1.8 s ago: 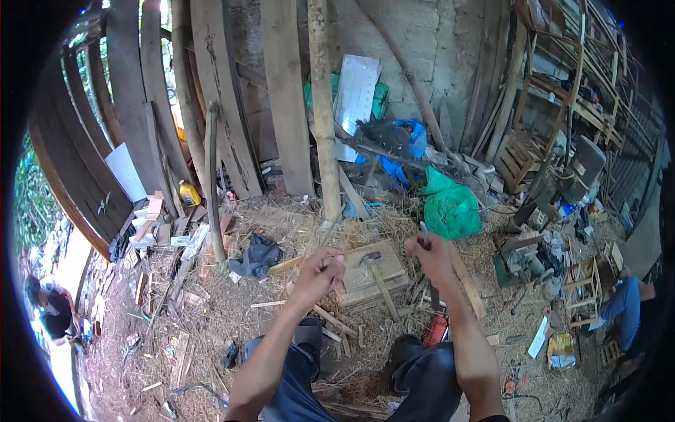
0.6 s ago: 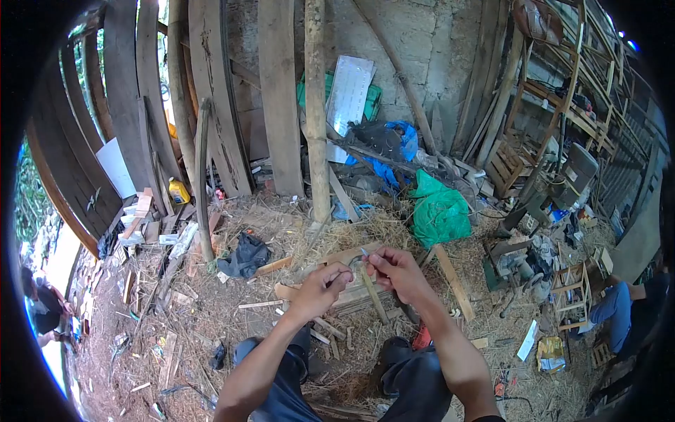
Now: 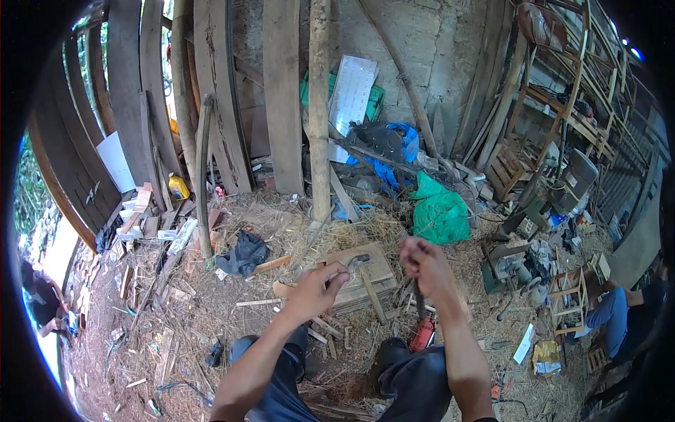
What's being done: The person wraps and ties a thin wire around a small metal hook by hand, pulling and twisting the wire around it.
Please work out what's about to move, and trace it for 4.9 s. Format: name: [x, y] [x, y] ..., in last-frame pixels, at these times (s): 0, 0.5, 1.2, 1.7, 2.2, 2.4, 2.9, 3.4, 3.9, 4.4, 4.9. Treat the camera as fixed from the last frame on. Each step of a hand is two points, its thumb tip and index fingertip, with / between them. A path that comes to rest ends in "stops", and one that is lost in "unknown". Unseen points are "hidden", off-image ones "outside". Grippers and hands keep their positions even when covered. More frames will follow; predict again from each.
dark metal knife: [415, 280] [417, 274] [434, 278] [370, 269] [367, 276] [366, 276] [370, 276] [372, 279] [383, 282] [387, 281] [411, 276]
thin wire-like bamboo strip: [361, 265] [362, 265] [335, 247] [336, 247] [334, 250] [326, 249] [301, 241] [297, 237] [357, 262] [361, 261] [366, 268]
left hand: [345, 277]/[345, 277] [342, 280]/[343, 276] [325, 263]/[328, 264] [339, 253]/[341, 253] [340, 254]/[340, 254] [334, 251]/[334, 249] [301, 236]/[303, 233] [291, 232]/[293, 228] [349, 267]/[352, 262] [353, 272]/[352, 268] [353, 275]/[351, 271]
right hand: [413, 240]/[406, 242] [416, 236]/[408, 241] [429, 238]/[425, 242] [350, 266]/[352, 266] [350, 279]/[352, 272] [351, 281]/[354, 274] [357, 285]/[361, 278] [360, 286]/[364, 283] [371, 257]/[364, 249] [373, 256]/[371, 259] [397, 241]/[393, 244]

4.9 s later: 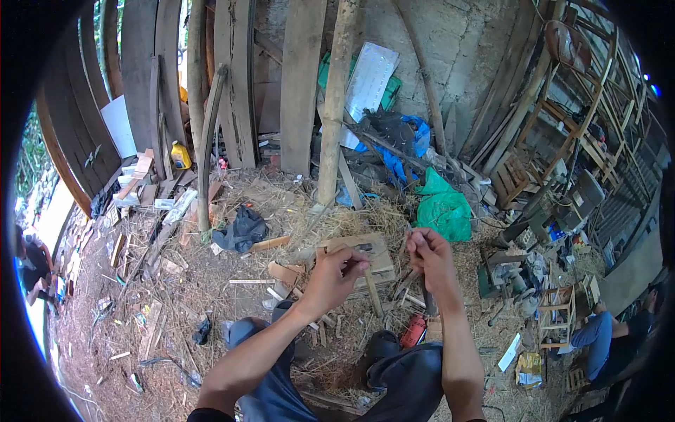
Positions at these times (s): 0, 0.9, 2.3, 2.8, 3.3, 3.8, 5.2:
dark metal knife: [423, 272] [401, 282] [407, 282] [399, 285] [395, 281] [427, 273] [423, 240]
thin wire-like bamboo strip: [380, 258] [378, 255] [375, 257] [376, 256] [373, 254] [380, 259] [366, 251]
right hand: [414, 235]/[408, 237] [394, 246]/[385, 246] [391, 246]/[384, 250] [388, 250]/[378, 251] [384, 248]/[375, 252] [433, 227]/[425, 229] [406, 240]/[408, 237]

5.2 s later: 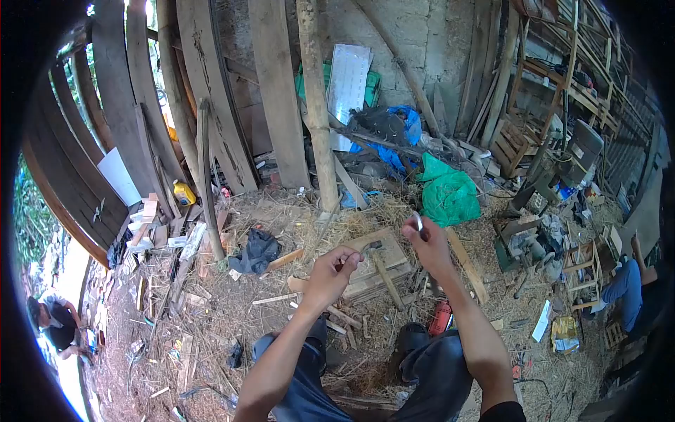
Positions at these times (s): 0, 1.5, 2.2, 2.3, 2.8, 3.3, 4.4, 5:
dark metal knife: [421, 228] [394, 272] [425, 270] [428, 269] [432, 264] [428, 264] [449, 264] [421, 266]
thin wire-like bamboo strip: [364, 250] [356, 235] [392, 256] [394, 254] [395, 243] [389, 239] [365, 243] [386, 248]
left hand: [358, 257]/[361, 260] [356, 235]/[356, 225] [379, 270]/[377, 264] [379, 271]/[376, 265] [371, 272]/[367, 268] [362, 272]/[357, 269] [340, 262]/[338, 259] [367, 269]/[364, 266]
right hand: [404, 231]/[406, 228] [387, 240]/[384, 239] [409, 236]/[400, 236] [411, 234]/[402, 234] [414, 229]/[407, 233] [417, 227]/[411, 229] [455, 218]/[453, 217] [399, 233]/[392, 238]

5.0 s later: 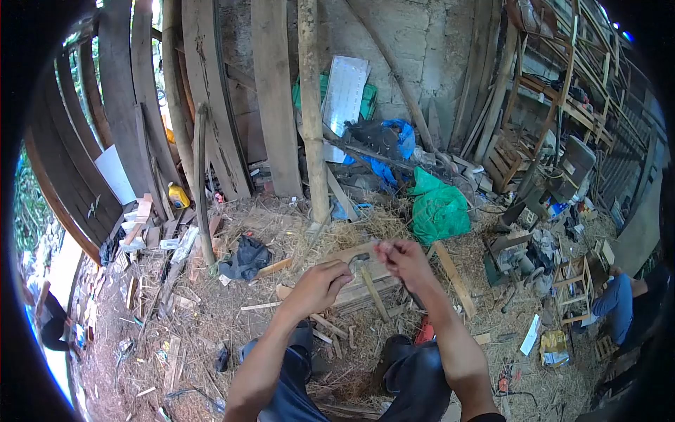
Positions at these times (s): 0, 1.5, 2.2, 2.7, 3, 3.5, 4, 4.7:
dark metal knife: [403, 280] [408, 277] [443, 268] [412, 248] [413, 263] [405, 261] [392, 270] [355, 274]
thin wire-like bamboo strip: [369, 261] [380, 252] [359, 266] [364, 252] [365, 258] [361, 262] [346, 265] [320, 249]
left hand: [350, 280]/[347, 277] [346, 281]/[344, 278] [333, 285]/[329, 282] [338, 272]/[334, 271] [340, 279]/[338, 276] [346, 282]/[344, 279] [339, 279]/[337, 273] [314, 241]/[314, 238]
right hand: [383, 246]/[376, 251] [402, 238]/[395, 242] [451, 224]/[444, 225] [399, 229]/[397, 227] [413, 221]/[409, 217] [393, 233]/[389, 236] [376, 241]/[375, 245] [339, 277]/[337, 278]

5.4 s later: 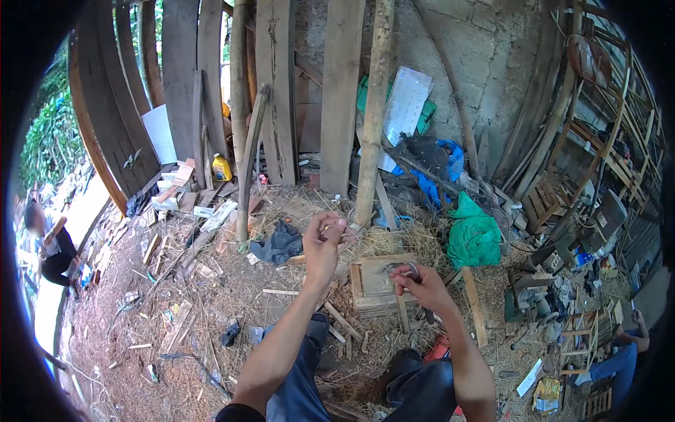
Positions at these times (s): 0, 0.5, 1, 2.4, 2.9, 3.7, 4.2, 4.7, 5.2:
dark metal knife: [416, 275] [425, 278] [420, 278] [434, 292] [428, 293] [419, 295] [430, 298] [426, 296] [467, 291]
thin wire-like bamboo strip: [346, 231] [330, 229] hidden [409, 263] [404, 267] [400, 265] [405, 267] [407, 267] [399, 273]
left hand: [342, 222]/[338, 215] [328, 217]/[327, 214] [331, 225]/[318, 212] [397, 269]/[397, 266] [399, 274]/[400, 277] [394, 270]/[395, 272] [399, 273]/[396, 271] [396, 273]/[393, 272] [387, 276]/[385, 276]
right hand: [398, 280]/[395, 278] [409, 280]/[406, 279] [407, 280]/[406, 279] [427, 253]/[422, 254] [415, 263]/[409, 263] [409, 262]/[404, 265] [423, 254]/[418, 256] [423, 260]/[414, 261] [481, 249]/[473, 248]

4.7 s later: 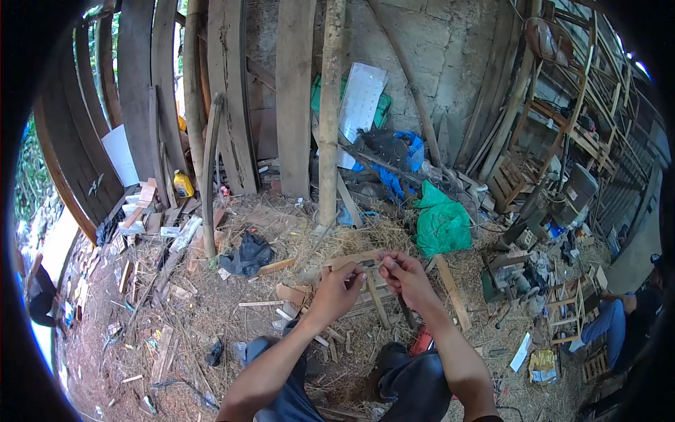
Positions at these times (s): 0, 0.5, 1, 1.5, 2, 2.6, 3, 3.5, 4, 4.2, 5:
dark metal knife: [399, 293] [441, 281] [412, 287] [403, 294] [437, 281] [405, 290] [428, 292] [425, 281] [413, 283] [397, 294] [424, 285]
left hand: [365, 274]/[361, 273] [356, 278]/[354, 278] [365, 277]/[366, 280] [368, 275]/[369, 279] [361, 276]/[362, 282] [371, 275]/[373, 282] [356, 276]/[359, 284] [362, 281]/[363, 290] [368, 279]/[372, 285] [366, 276]/[369, 282] [363, 282]/[362, 279]
right hand: [390, 257]/[382, 259] [449, 238]/[442, 238] [407, 246]/[401, 250] [382, 263]/[378, 268] [443, 240]/[437, 239] [387, 260]/[380, 263] [420, 252]/[412, 251] [423, 241]/[416, 243] [409, 243]/[400, 246] [383, 264]/[378, 268] [421, 244]/[415, 248]

